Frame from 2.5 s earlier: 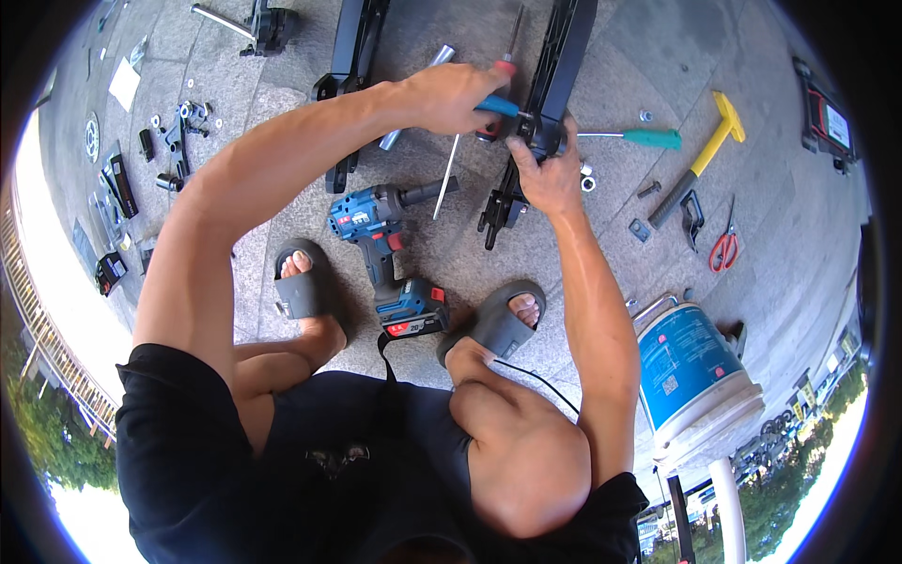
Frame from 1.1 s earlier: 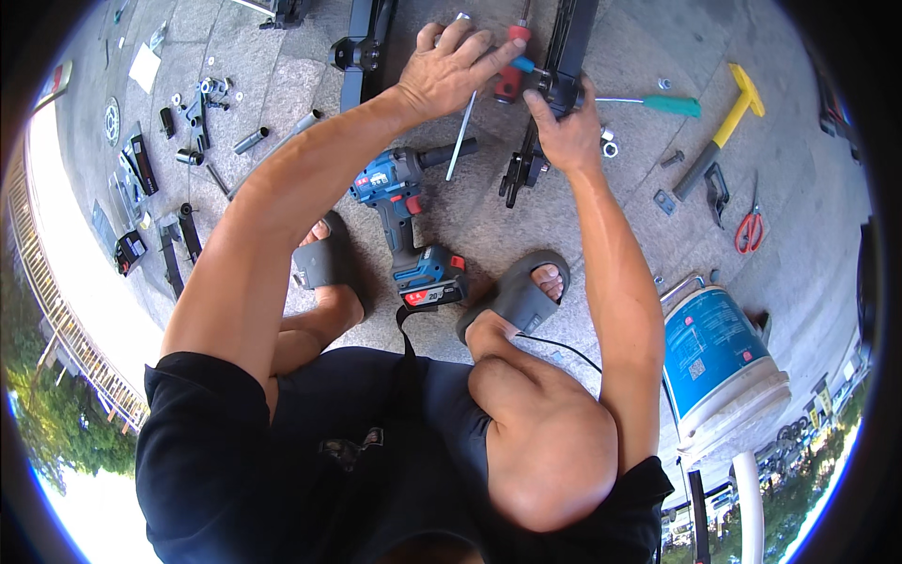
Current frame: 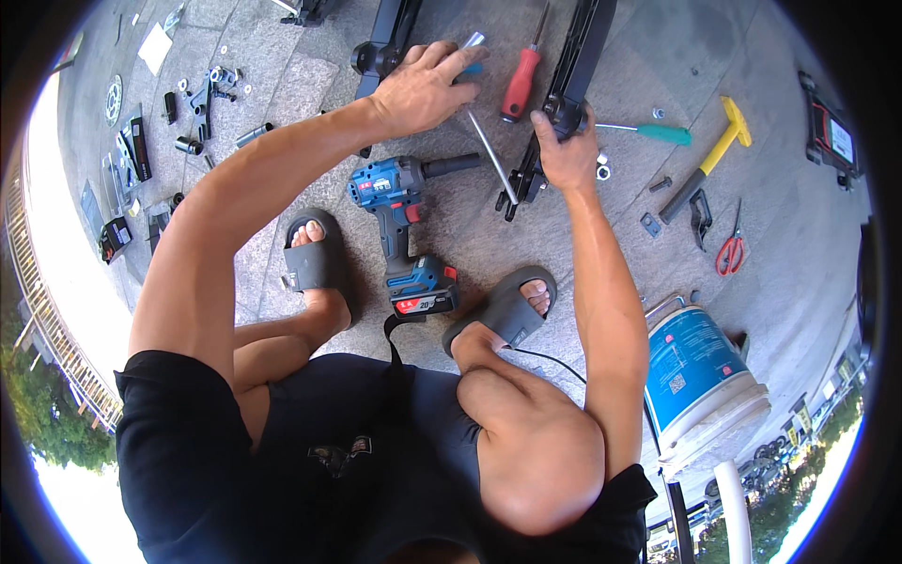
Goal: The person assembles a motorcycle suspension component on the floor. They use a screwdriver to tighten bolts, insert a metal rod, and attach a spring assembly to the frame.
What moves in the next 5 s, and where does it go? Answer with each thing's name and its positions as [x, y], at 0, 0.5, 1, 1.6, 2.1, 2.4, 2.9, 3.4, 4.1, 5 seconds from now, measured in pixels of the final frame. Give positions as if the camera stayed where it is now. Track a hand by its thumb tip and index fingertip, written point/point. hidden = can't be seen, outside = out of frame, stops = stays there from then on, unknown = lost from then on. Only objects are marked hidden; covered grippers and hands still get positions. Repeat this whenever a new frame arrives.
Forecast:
blue T-handle hex wrench: [465, 92] [506, 72] [510, 71] [505, 68] [505, 77] [508, 69] [507, 73] [500, 107] [499, 113] [505, 106]
left hand: [458, 103]/[467, 91] [522, 74]/[527, 65] [525, 74]/[518, 76] [516, 72]/[514, 78] [531, 81]/[517, 92] [531, 84]/[529, 81] [534, 98]/[521, 103] [511, 103]/[518, 88] [507, 100]/[537, 81] [510, 119]/[524, 105]
right hand: [530, 117]/[568, 102] [534, 119]/[569, 104] [532, 119]/[567, 106] [530, 121]/[568, 105] [534, 118]/[571, 109] [533, 120]/[571, 109] [534, 119]/[569, 108] [529, 120]/[567, 108] [452, 263]/[456, 209] [462, 168]/[483, 113]

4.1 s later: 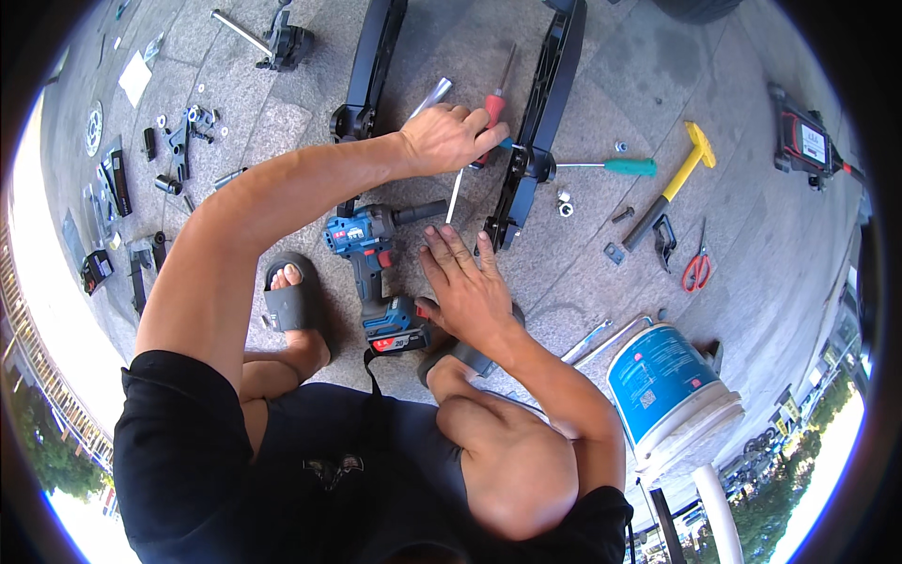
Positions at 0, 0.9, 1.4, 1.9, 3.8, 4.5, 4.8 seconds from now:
blue T-handle hex wrench: [465, 158] [470, 157] [470, 123] [477, 118] [478, 119] [483, 119] [486, 138]
left hand: [473, 145]/[502, 125] [476, 163]/[490, 149] [487, 154]/[481, 155] [497, 149]/[488, 150] [497, 154]/[480, 151] [494, 157]/[484, 142] [491, 157]/[490, 135]
right hand: [424, 304]/[426, 254] [429, 225]/[447, 178] [572, 173]/[569, 165] [558, 178]/[548, 163] [558, 178]/[548, 166] [524, 15]/[507, 17] [491, 154]/[495, 112]

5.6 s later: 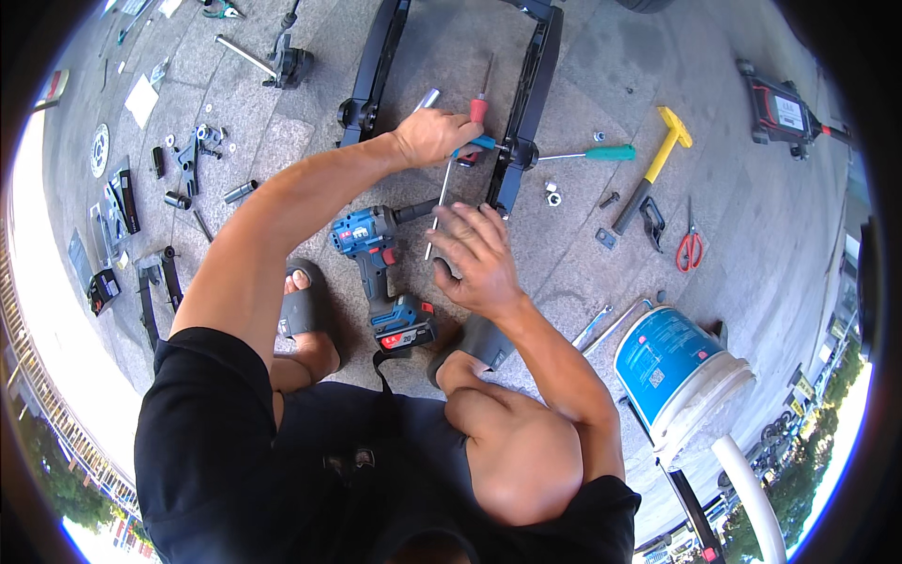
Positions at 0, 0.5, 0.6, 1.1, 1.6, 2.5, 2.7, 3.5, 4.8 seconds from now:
blue T-handle hex wrench: [458, 152] [452, 122] [457, 123] [464, 128] [464, 129] [456, 164] [454, 167] [449, 129] [242, 279]
left hand: [468, 149]/[471, 130] [476, 152]/[456, 152] [481, 154]/[461, 154] [487, 156]/[473, 159] [480, 167]/[470, 159] [469, 165]/[477, 146] [460, 163]/[478, 140] [455, 138]/[453, 120] [239, 292]/[228, 282]
right hand: [442, 262]/[432, 236] [532, 167]/[534, 154] [531, 168]/[532, 154] [520, 169]/[536, 155] [519, 167]/[531, 154] [428, 282]/[427, 254] [432, 295]/[425, 276] [524, 190]/[534, 169] [492, 167]/[523, 157]

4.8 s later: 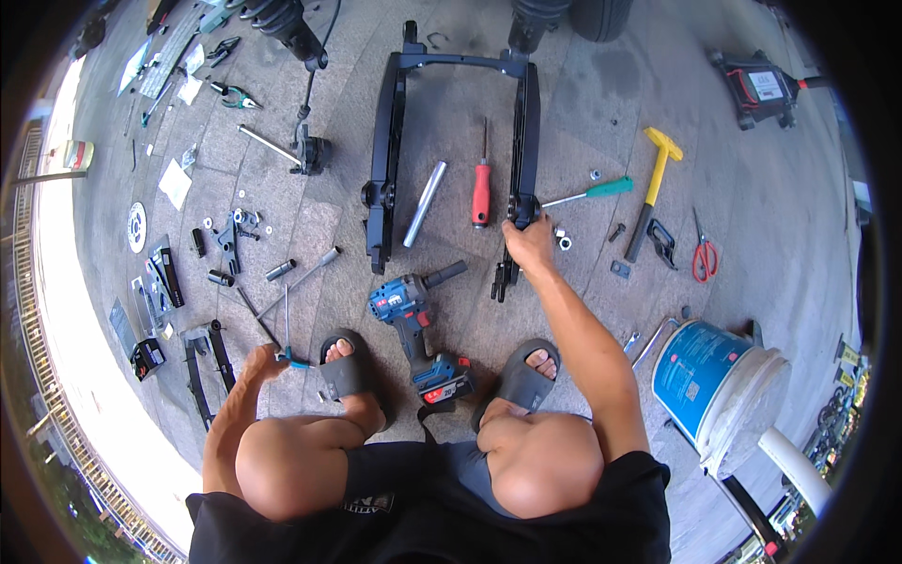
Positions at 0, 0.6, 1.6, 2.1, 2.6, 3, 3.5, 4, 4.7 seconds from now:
left hand: [285, 362]/[274, 353] [351, 226]/[339, 203] [325, 218]/[333, 216] [297, 424]/[310, 430] [181, 446]/[196, 450] [81, 265]/[88, 271] [118, 101]/[122, 98] [151, 76]/[151, 72] [161, 72]/[160, 70]
right hand: [505, 224]/[532, 209] [497, 221]/[514, 206] [578, 315]/[588, 294] [435, 441]/[452, 412] unknown

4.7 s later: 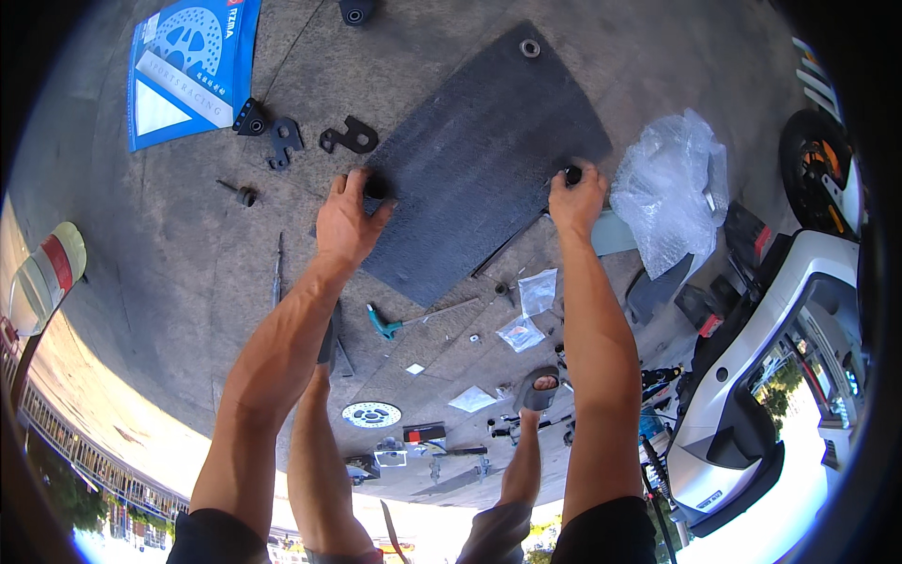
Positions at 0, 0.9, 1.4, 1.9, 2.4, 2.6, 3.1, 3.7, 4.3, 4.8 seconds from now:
black spacer with silver rim: [358, 197] [350, 272] [362, 364] [301, 344] [426, 411] [455, 480] [456, 488] [450, 532] [462, 551] [564, 537]
black cylindrical spacer: [376, 186] [360, 255] [365, 340] [309, 331] [422, 388] [447, 459] [447, 466] [448, 514] [465, 537] [565, 527]
black cylindrical spacer: [571, 175] [445, 187] [405, 373] [432, 390] hidden hidden hidden [512, 498] [487, 562] [528, 533]
black spacer with silver center: [530, 48] [426, 182] [398, 377] [433, 390] hidden hidden hidden [532, 494] outside [540, 536]
clear bubble wrap bag: [672, 188] [672, 188] [672, 188] [672, 188] [672, 188] [685, 177] [704, 149] [700, 165] stops
left hand: [391, 204]/[368, 175] [366, 261]/[371, 248] [369, 337]/[377, 331] [316, 334]/[321, 337] [424, 385]/[427, 383] [450, 460]/[452, 458] [450, 465]/[453, 464] [433, 521]/[449, 508] [448, 541]/[461, 529] [563, 523]/[558, 518]
right hand: [559, 173]/[576, 159] [431, 186]/[432, 174] [396, 363]/[398, 356] [425, 387]/[427, 382] [597, 244]/[621, 246] [665, 181]/[658, 181] [744, 142]/[733, 142] [505, 477]/[504, 468] [491, 556]/[485, 543] [529, 529]/[530, 522]

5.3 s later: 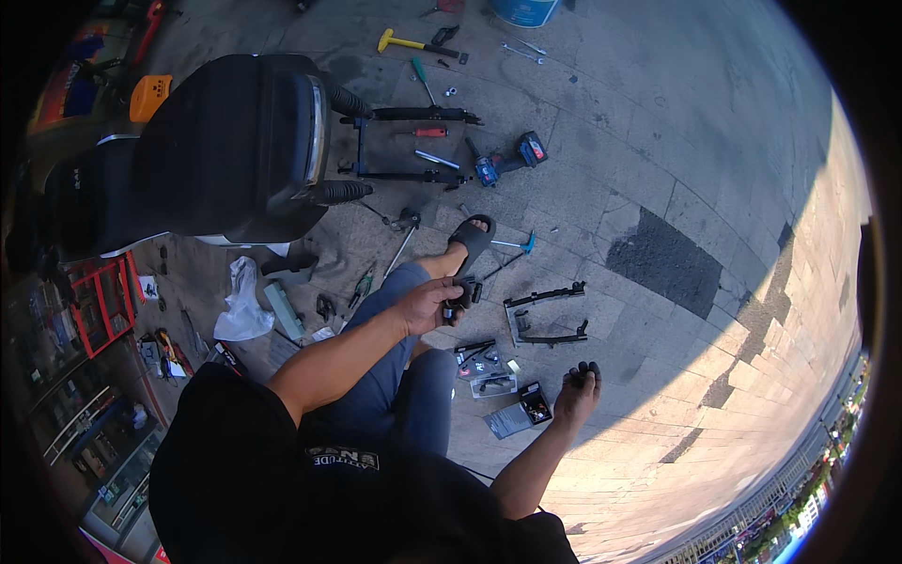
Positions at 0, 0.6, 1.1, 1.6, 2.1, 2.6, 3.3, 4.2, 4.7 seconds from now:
black spacer with silver rim: [451, 310] [563, 121] [544, 131] [530, 139] [471, 79] [454, 72] hidden hidden hidden
black cylindrical spacer: [467, 292] [559, 121] [585, 126] [526, 141] [469, 78] stops
black cylindrical spacer: [576, 381] [651, 166] [564, 92] [460, 34] [477, 62] stops
black spacer with silver center: [581, 374] [645, 146] [548, 75] [425, 21] [463, 57] [458, 60] hidden hidden hidden
left hand: [457, 291]/[464, 292] [526, 105]/[562, 108] [579, 120]/[577, 113] [526, 135]/[524, 132] [474, 77]/[464, 77] [459, 81]/[449, 78] [442, 145]/[441, 150] [464, 261]/[463, 259] [443, 204]/[443, 203]
right hand: [591, 372]/[592, 363] [649, 166]/[641, 167] [615, 61]/[615, 74] [469, 30]/[466, 37] [486, 66]/[479, 65] [601, 44]/[609, 50] [476, 50]/[479, 53] [479, 60]/[481, 60] [500, 88]/[501, 87]

